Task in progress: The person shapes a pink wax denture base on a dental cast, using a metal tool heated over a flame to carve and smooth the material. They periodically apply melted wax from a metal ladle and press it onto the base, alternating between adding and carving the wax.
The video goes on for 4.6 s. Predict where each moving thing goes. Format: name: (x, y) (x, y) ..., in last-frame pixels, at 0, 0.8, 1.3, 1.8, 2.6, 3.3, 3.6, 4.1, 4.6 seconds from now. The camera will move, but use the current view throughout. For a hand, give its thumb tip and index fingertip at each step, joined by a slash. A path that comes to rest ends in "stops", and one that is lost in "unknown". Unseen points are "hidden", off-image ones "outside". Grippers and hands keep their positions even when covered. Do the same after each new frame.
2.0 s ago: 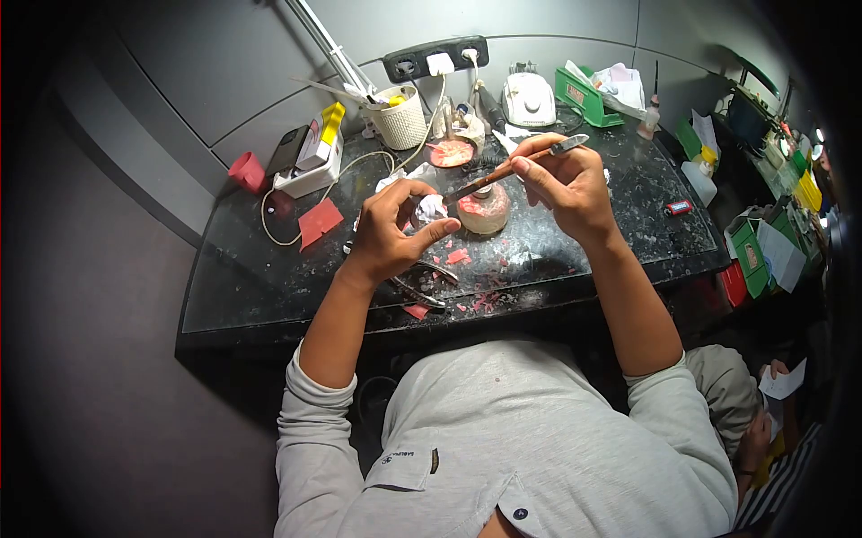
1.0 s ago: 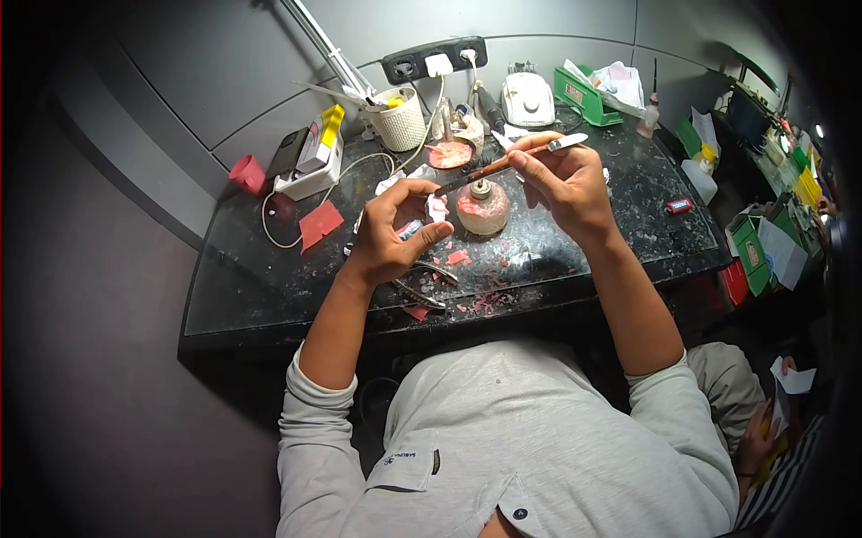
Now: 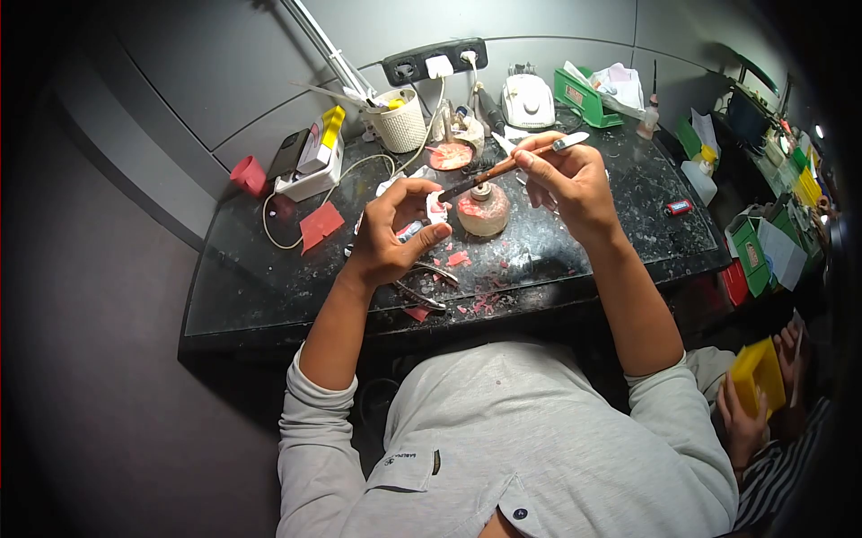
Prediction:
white dental cast with pink wax: (436, 208) (437, 208) (437, 209) (439, 206) (437, 207) (433, 204) (433, 209) (434, 210) (420, 194)
wax knife with wooden handle: (509, 165) (509, 168) (509, 165) (516, 160) (532, 151) (556, 146) stops
left hand: (451, 226)/(438, 188) (452, 232)/(441, 182) (452, 233)/(442, 183) (450, 225)/(439, 187) (448, 223)/(439, 187) (448, 222)/(432, 187) (448, 228)/(431, 195) (448, 227)/(433, 195) (431, 212)/(407, 190)
right hand: (521, 156)/(515, 155) (523, 153)/(516, 152) (523, 153)/(515, 153) (530, 151)/(525, 146) (537, 143)/(533, 144) (544, 138)/(546, 142) (543, 140)/(543, 143) (541, 142)/(541, 148) (546, 132)/(548, 137)

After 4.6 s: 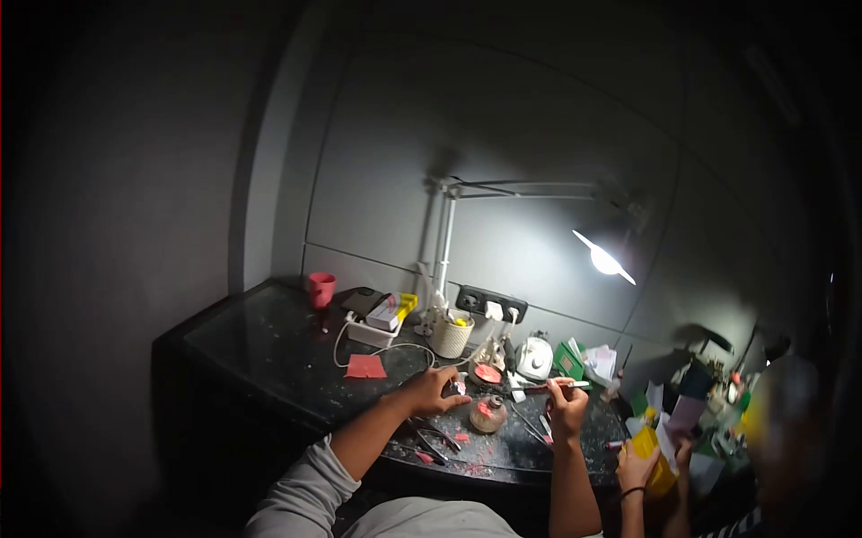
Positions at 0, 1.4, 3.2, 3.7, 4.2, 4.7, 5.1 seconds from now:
white dental cast with pink wax: (459, 386) (447, 392) (452, 424) stops
wax knife with wooden handle: (550, 386) (543, 392) hidden (519, 430) (522, 435) (520, 439) (549, 414)
left hand: (468, 398)/(454, 380) (448, 386)/(449, 384) unknown

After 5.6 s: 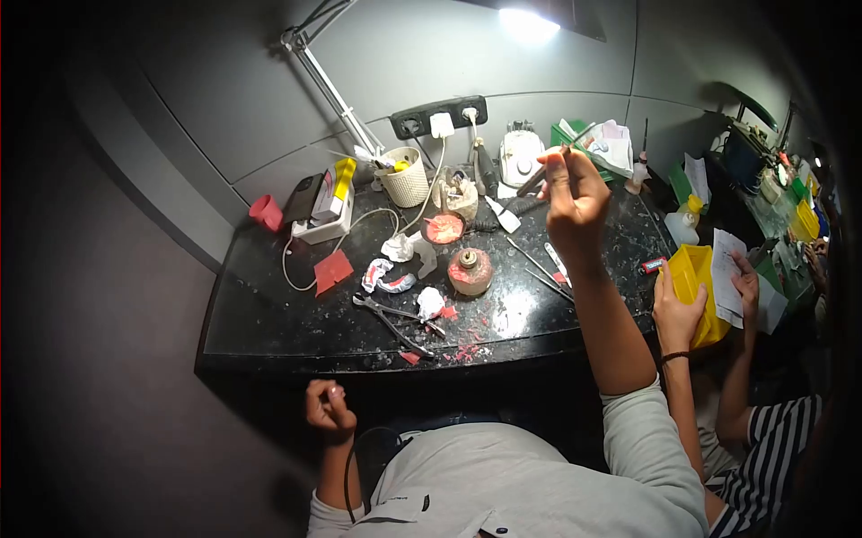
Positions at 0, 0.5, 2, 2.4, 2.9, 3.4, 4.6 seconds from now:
white dental cast with pink wax: (430, 303) (430, 303) (390, 249) (391, 253) (389, 247) (384, 245) (412, 270)
wax knife with wooden handle: (552, 161) (507, 209) (511, 212) (511, 215) (517, 211) (502, 208) (498, 213)
left hand: (331, 381)/(332, 379) (435, 325)/(438, 278) (355, 217)/(391, 228) (353, 218)/(391, 230) (352, 223)/(385, 225) (351, 219)/(382, 223) (384, 232)/(419, 242)
right hand: (551, 153)/(541, 163) (515, 189)/(503, 198) (520, 194)/(517, 202) (523, 199)/(521, 198) (531, 200)/(532, 195) (514, 201)/(515, 195) (507, 206)/(506, 203)

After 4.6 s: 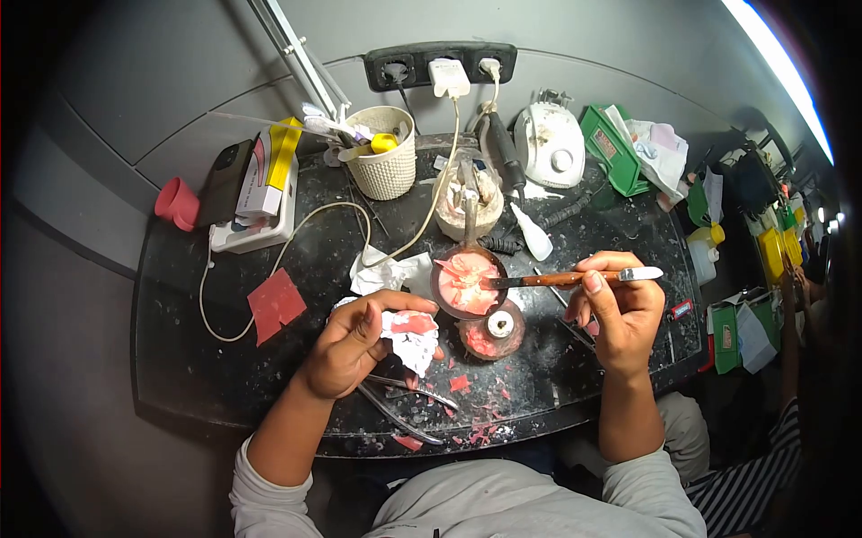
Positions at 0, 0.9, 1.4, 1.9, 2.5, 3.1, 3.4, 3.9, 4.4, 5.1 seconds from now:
white dental cast with pink wax: (411, 338) (406, 331) (419, 336) (416, 373) (426, 381) (427, 377) (420, 357) (417, 343) (421, 355) (418, 341)
wax knife with wooden handle: (571, 278) (593, 297) (587, 303) (582, 330) (528, 374) (599, 304) (584, 283) (601, 307) (598, 311) (582, 277)
left hand: (371, 297)/(428, 303) (411, 337)/(423, 290) (445, 383)/(408, 258) (429, 433)/(442, 352) (436, 442)/(455, 353) (441, 432)/(457, 334) (439, 406)/(425, 303) (441, 372)/(441, 326) (440, 380)/(445, 339) (389, 337)/(439, 306)
right hand: (590, 273)/(585, 263) (623, 277)/(615, 275) (619, 285)/(612, 281) (623, 317)/(613, 301) (562, 384)/(563, 358) (627, 306)/(617, 285) (613, 277)/(609, 267) (643, 287)/(630, 277) (635, 293)/(624, 284) (613, 265)/(603, 258)

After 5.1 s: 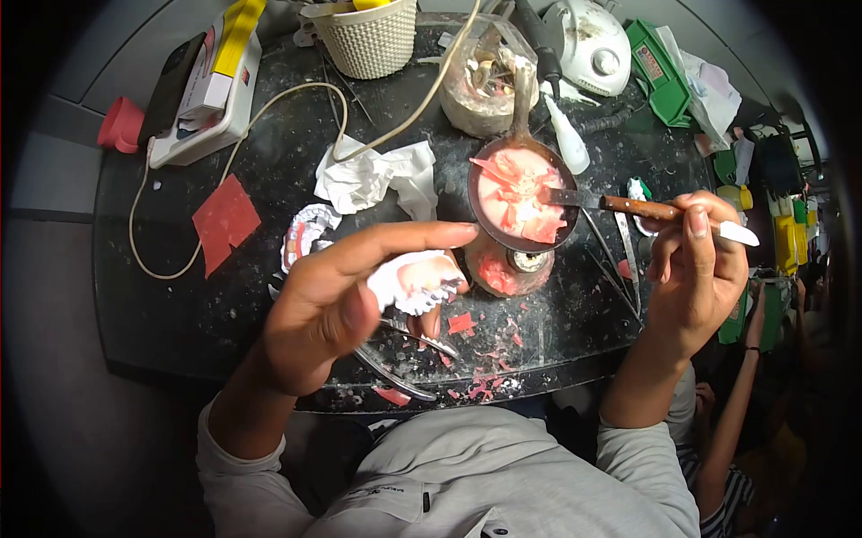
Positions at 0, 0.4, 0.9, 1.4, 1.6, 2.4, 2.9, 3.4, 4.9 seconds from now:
white dental cast with pink wax: (415, 282) (430, 279) (447, 296) (447, 299) (449, 300) (450, 299) (450, 298) (440, 287) (407, 235)
wax knife with wooden handle: (652, 210) (663, 226) (637, 284) (604, 302) (603, 313) (605, 315) (651, 293) (663, 287) (681, 236)
left hand: (363, 287)/(446, 221) (447, 352)/(430, 210) (461, 348)/(442, 245) (466, 351)/(445, 251) (467, 351)/(446, 252) unknown
right hand: (698, 207)/(681, 192) (723, 222)/(701, 199) (711, 282)/(690, 251) (674, 330)/(664, 285) (673, 333)/(662, 287) (654, 343)/(656, 295) (705, 299)/(698, 273) (719, 264)/(698, 257) (701, 200)/(687, 218)

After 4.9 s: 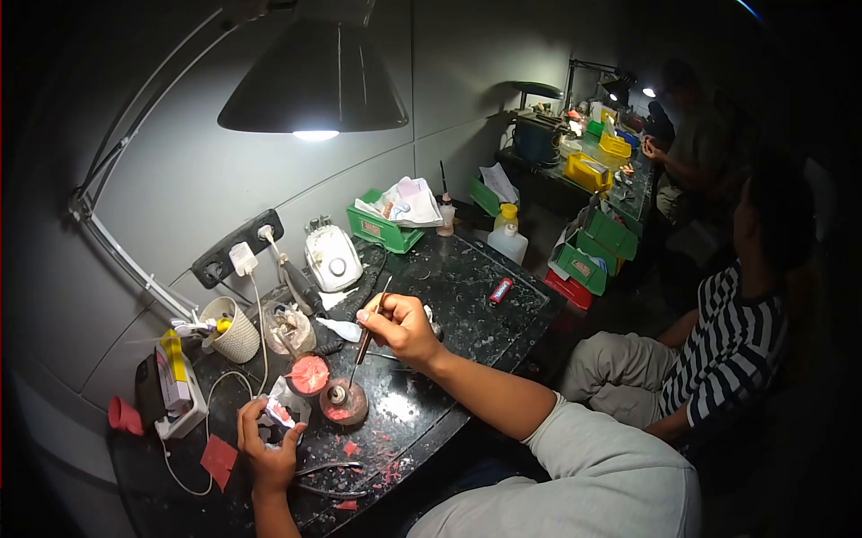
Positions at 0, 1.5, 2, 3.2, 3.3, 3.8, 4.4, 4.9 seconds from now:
left hand: (300, 421)/(265, 399) (307, 433)/(266, 408) (305, 438)/(265, 409) (308, 436)/(268, 411) (306, 435)/(268, 411) (299, 429)/(261, 406) (301, 434)/(259, 408) (310, 433)/(269, 406)
right hand: (360, 310)/(366, 321) (366, 312)/(369, 322) (365, 327)/(370, 334) (357, 333)/(366, 337) (359, 333)/(367, 336) (358, 316)/(369, 325) (369, 309)/(371, 320) (360, 319)/(356, 320)

